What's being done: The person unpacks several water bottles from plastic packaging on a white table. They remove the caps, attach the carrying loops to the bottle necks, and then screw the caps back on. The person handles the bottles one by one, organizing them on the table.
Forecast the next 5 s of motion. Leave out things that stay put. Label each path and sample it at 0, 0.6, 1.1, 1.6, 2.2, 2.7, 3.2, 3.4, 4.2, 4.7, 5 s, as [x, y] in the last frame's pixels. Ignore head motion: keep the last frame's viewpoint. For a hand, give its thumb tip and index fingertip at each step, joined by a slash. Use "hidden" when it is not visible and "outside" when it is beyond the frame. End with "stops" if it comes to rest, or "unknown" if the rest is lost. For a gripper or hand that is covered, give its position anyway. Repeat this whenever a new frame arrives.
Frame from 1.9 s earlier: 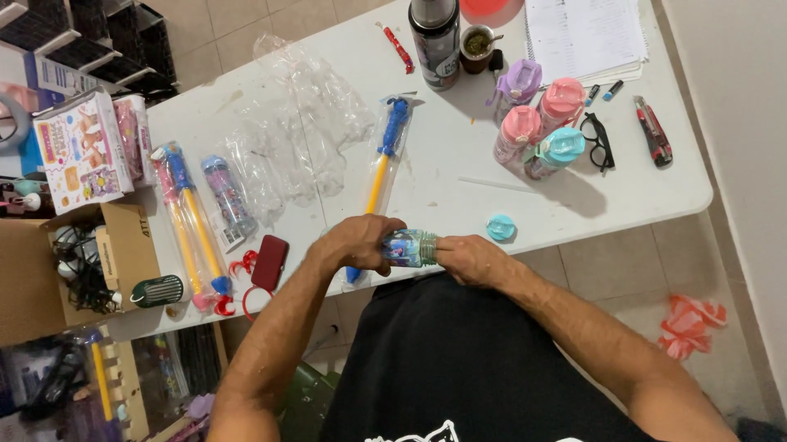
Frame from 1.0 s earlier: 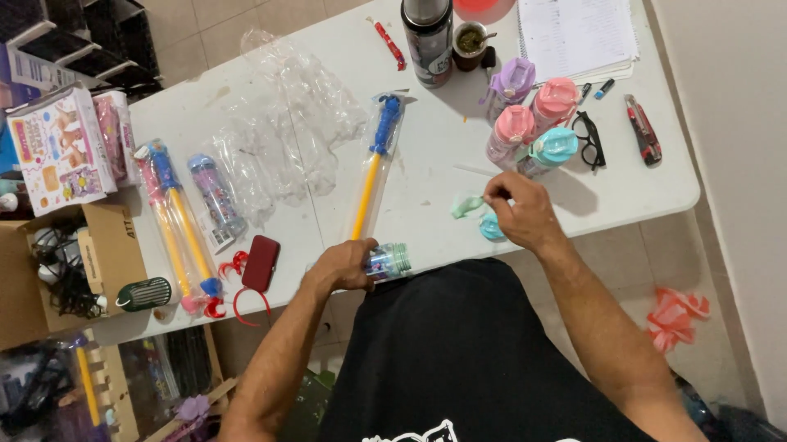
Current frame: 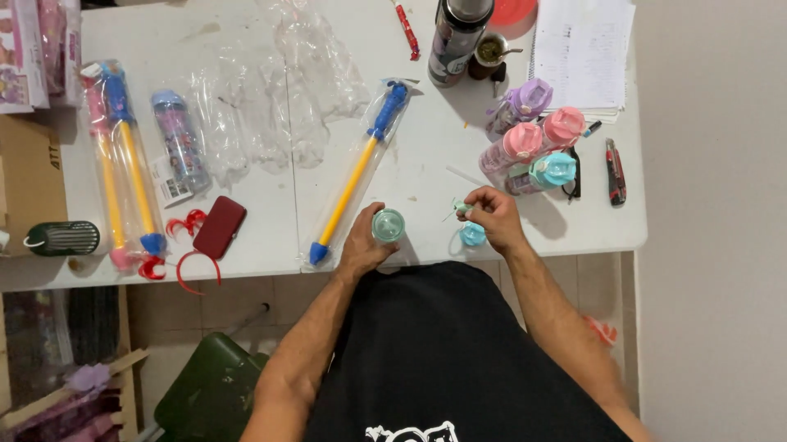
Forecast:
clear green printed bottle body: [387, 227] [374, 223] hidden hidden [387, 229] [401, 241] [402, 256] stops
mint green carrying loop: [461, 209] [452, 221] [455, 231] [416, 251] [393, 225] [397, 198] [416, 198] [417, 194] [414, 196] [422, 207] [428, 213]
left hand: [398, 249]/[381, 206] [447, 238]/[446, 216] [435, 229]/[436, 234] [417, 237]/[423, 235] [397, 254]/[375, 204] [405, 227]/[375, 171] [409, 217]/[389, 166] [412, 219]/[399, 169] [407, 208]/[394, 189] [407, 215]/[386, 196] [406, 215]/[387, 197]
right hand: [464, 216]/[463, 203] [481, 227]/[477, 205] [504, 208]/[471, 201] [418, 237]/[391, 217] [405, 224]/[404, 211] [417, 195]/[410, 184] [427, 212]/[419, 187] [431, 195]/[420, 183] [429, 199]/[429, 187] [424, 199]/[425, 190] [423, 201]/[424, 194]

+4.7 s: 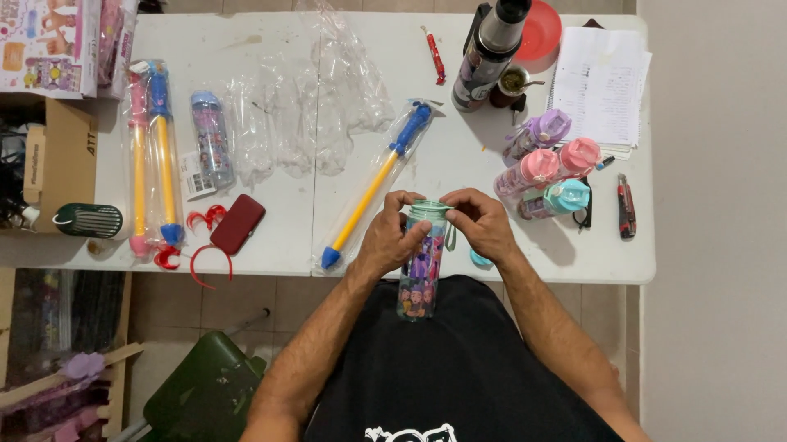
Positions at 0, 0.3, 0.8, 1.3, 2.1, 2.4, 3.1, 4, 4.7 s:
mint green carrying loop: [444, 219] [449, 225] [434, 216] [427, 218] [432, 224] [431, 229] [424, 234] [434, 250] [436, 250]
left hand: [430, 223]/[411, 205] [429, 224]/[411, 205] [423, 224]/[409, 208] [430, 225]/[411, 209] [424, 230]/[419, 202] [420, 232]/[418, 207] [423, 224]/[421, 221] [432, 244]/[429, 220] [420, 240]/[429, 221]
right hand: [445, 212]/[447, 203] [444, 214]/[445, 207] [446, 216]/[437, 210] [446, 229]/[425, 214] [445, 220]/[441, 221] [441, 225]/[437, 230] [434, 239]/[430, 244] [434, 227]/[425, 210] [441, 231]/[430, 212]

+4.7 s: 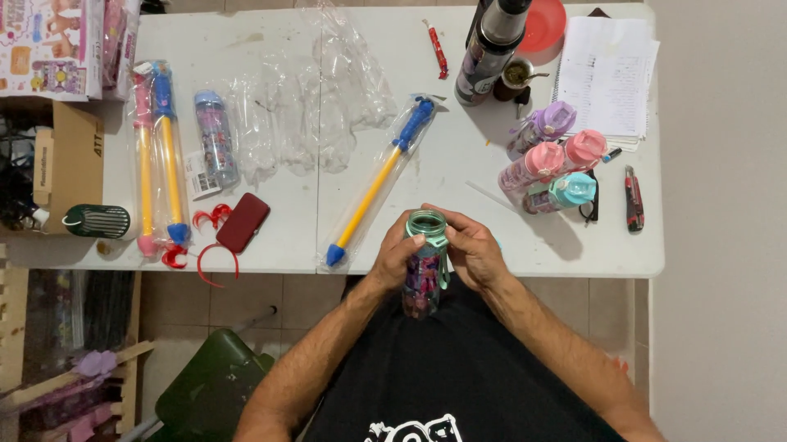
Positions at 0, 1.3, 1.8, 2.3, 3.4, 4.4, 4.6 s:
clear green printed bottle body: [423, 268] [432, 269] [407, 221] [401, 242] [393, 246] hidden hidden
mint green carrying loop: [439, 247] [453, 264] [425, 220] [415, 238] [407, 229] hidden hidden
turquoise bottle cap: hidden [493, 245] [493, 245] [493, 245] [449, 241] [314, 237] [315, 236]
clear plastic straw: [493, 196] [493, 196] [493, 196] [492, 188] [425, 270] [161, 259] [165, 239]
left hand: [423, 238]/[432, 218] [429, 229]/[440, 241] [428, 247]/[399, 202] [411, 266]/[398, 224] [407, 266]/[393, 215] [335, 253]/[314, 217] [333, 261]/[313, 209]
right hand: [443, 228]/[432, 209] [442, 220]/[441, 205] [452, 264]/[456, 237] [497, 204]/[497, 199] [475, 237]/[454, 239] [329, 265]/[342, 198] [334, 274]/[347, 203]

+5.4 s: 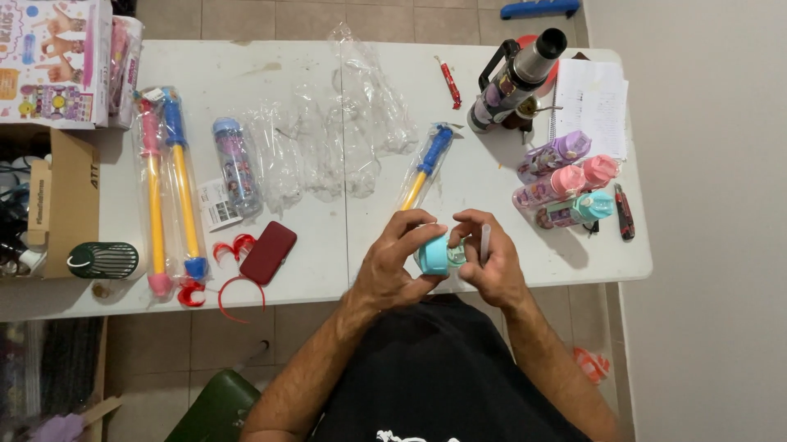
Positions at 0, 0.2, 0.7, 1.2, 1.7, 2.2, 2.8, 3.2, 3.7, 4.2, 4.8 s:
mint green carrying loop: [461, 248] [461, 248] [461, 248] [461, 248] [461, 248] [461, 258] [460, 265] [485, 248] [495, 244] [500, 248] [492, 261]
turquoise bottle cap: [432, 253] [426, 250] [413, 248] [416, 250] [423, 251] [474, 246] [567, 255] [554, 242] [519, 245] [523, 249] [515, 267]
clear plastic straw: [484, 242] [484, 246] [447, 252] [452, 258] [457, 262] [491, 263] [518, 264] [527, 254] hidden hidden hidden
left hand: [453, 273]/[445, 229] [451, 277]/[436, 224] [436, 276]/[420, 219] [436, 284]/[430, 221] [440, 283]/[442, 222] [478, 260]/[486, 200] [458, 280]/[450, 234] [470, 271]/[475, 229] [471, 273]/[478, 229] [471, 274]/[480, 232] [473, 297]/[477, 251]
right hand: [461, 272]/[456, 215] [449, 280]/[454, 223] [465, 252]/[462, 249] [470, 252]/[466, 251] [465, 258]/[461, 257] [449, 284]/[468, 216] [549, 273]/[577, 232] [533, 264]/[557, 221] [511, 266]/[511, 223] [514, 269]/[518, 223] [508, 293]/[506, 241]

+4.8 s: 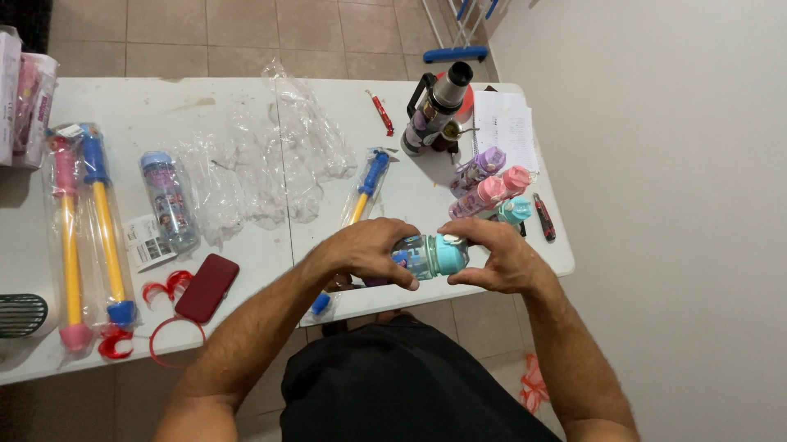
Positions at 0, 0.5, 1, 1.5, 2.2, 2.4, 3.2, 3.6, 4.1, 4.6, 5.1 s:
clear green printed bottle body: [401, 259] [410, 253] [403, 264] [402, 285] [469, 261] [452, 221] [448, 195] [441, 191] stops
mint green carrying loop: [432, 255] [437, 238] [423, 258] [424, 279] hidden hidden hidden hidden hidden hidden hidden
turquoise bottle cap: [450, 253] [458, 248] [441, 255] [442, 269] [503, 242] [480, 201] [464, 181] [463, 175] stops
printed bottle with periwinkle blue cap: [168, 201] [168, 201] [168, 201] [168, 201] [168, 201] [168, 201] [168, 201] [168, 201] [137, 171] [165, 182] [194, 214]
clear plastic packaging: [267, 162] [267, 162] [267, 162] [267, 162] [267, 162] [267, 162] [267, 162] [267, 162] [267, 162] [276, 173] [305, 164]
left hand: [417, 286]/[418, 247] [424, 280]/[427, 231] [417, 291]/[417, 243] [423, 305]/[425, 268] [502, 268]/[490, 240] [485, 225]/[469, 194] [475, 198]/[459, 171] [433, 208]/[417, 182] [167, 200]/[131, 193] [194, 217]/[180, 212] [213, 249]/[183, 219]
right hand: [447, 278]/[440, 231] [463, 237]/[449, 213] [443, 265]/[445, 224] [447, 270]/[445, 236] [497, 251]/[488, 232] [518, 217]/[522, 174] [700, 218]/[687, 218] [618, 243]/[604, 241] [390, 296]/[386, 285] [337, 222]/[333, 223] [254, 191]/[243, 187]

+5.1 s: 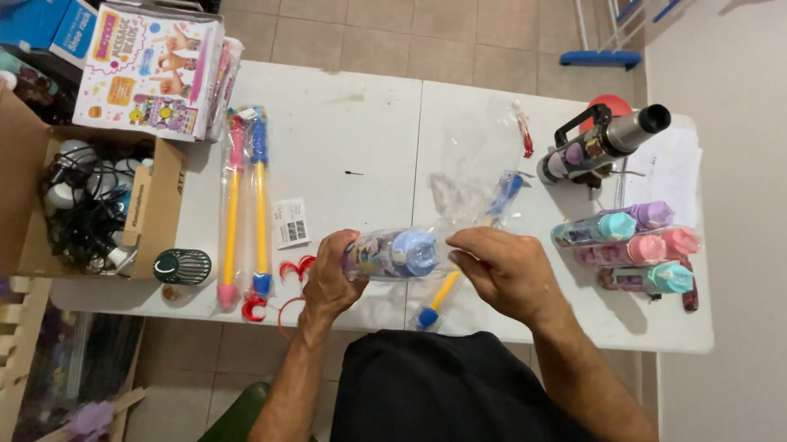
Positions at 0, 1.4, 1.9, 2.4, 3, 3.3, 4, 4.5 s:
printed bottle with periwinkle blue cap: [391, 254] [538, 273] [527, 283] [559, 292] stops
clear plastic packaging: [467, 196] [366, 237] [353, 229] [367, 244] [393, 248] [415, 239] [420, 326] [403, 336]
left hand: [372, 267]/[357, 237] [301, 212]/[280, 212] [289, 254]/[283, 251] [339, 261]/[339, 267] [408, 304]/[377, 245] [407, 264]/[388, 226] [446, 319]/[445, 247] [460, 354]/[455, 277]
right hand: [455, 247]/[446, 242] [556, 308]/[549, 307] [517, 314]/[537, 317] [464, 294]/[484, 256] [396, 289]/[403, 291] [437, 290]/[431, 263] [428, 288]/[418, 263] [442, 298]/[453, 274]

